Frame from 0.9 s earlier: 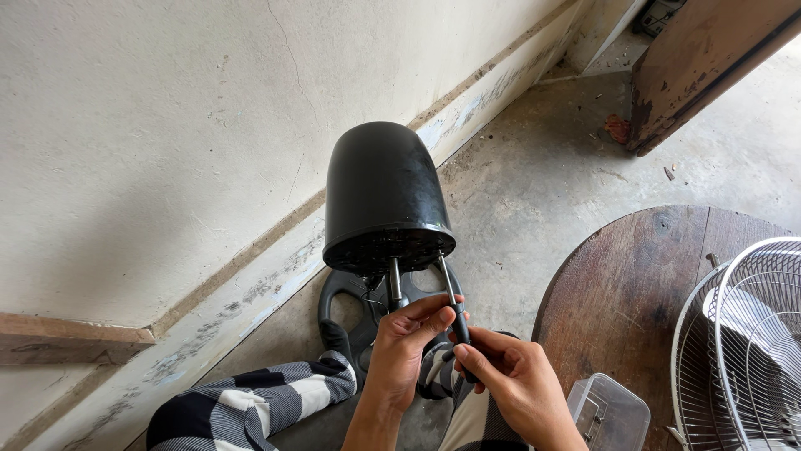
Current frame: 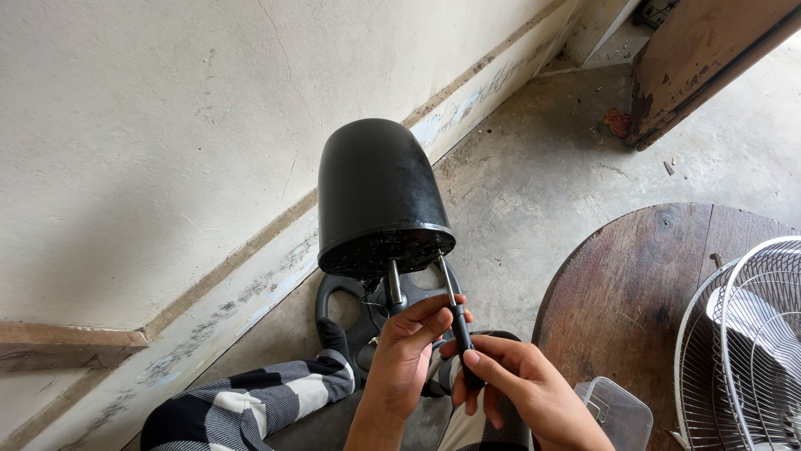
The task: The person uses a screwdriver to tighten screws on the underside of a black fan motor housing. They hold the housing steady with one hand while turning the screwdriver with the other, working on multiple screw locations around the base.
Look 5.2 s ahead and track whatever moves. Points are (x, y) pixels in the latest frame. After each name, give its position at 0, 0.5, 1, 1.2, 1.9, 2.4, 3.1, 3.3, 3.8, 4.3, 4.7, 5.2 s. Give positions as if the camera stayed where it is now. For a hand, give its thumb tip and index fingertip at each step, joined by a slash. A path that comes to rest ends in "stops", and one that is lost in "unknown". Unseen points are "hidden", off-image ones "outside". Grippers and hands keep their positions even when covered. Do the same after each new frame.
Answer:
black-handled screwdriver: (458, 319) (458, 321) (458, 319) (457, 319) (450, 322) stops
left hand: (446, 313)/(460, 302) (440, 301)/(462, 298) (426, 260)/(443, 255) (427, 258)/(438, 254) (423, 263)/(437, 260) (419, 268)/(443, 270) (434, 321)/(439, 311) (447, 338)/(442, 318) (442, 331)/(445, 314) (413, 278)/(443, 272) (419, 266)/(436, 259) (417, 268)/(435, 263)
right hand: (472, 350)/(448, 348) (466, 353)/(454, 372) (464, 354)/(455, 353) (462, 355)/(454, 352) (457, 356)/(448, 352) (455, 372)/(440, 357) (452, 374)/(442, 354) (453, 373)/(442, 352) (449, 375)/(447, 353) (448, 376)/(449, 353) (448, 379)/(447, 353) (444, 374)/(450, 357)

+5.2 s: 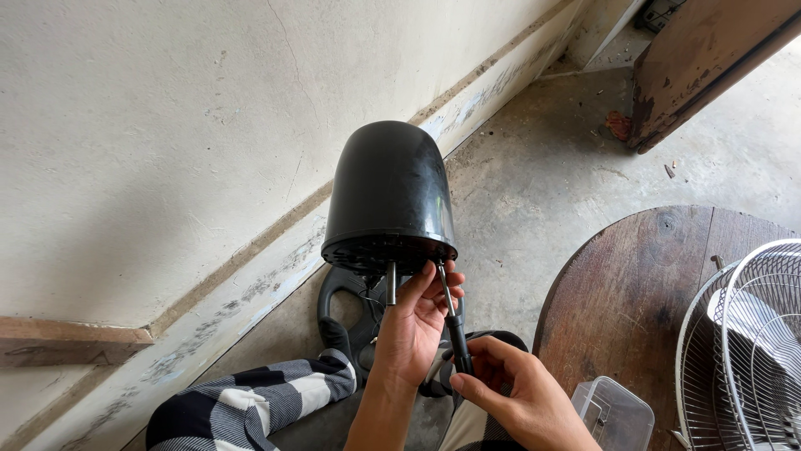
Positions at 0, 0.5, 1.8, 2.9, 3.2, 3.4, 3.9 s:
right hand: (451, 374)/(457, 358) (445, 378)/(461, 365) (460, 371)/(455, 352) (466, 381)/(459, 374) (460, 383)/(458, 379) (459, 381)/(459, 370) (456, 381)/(466, 366)

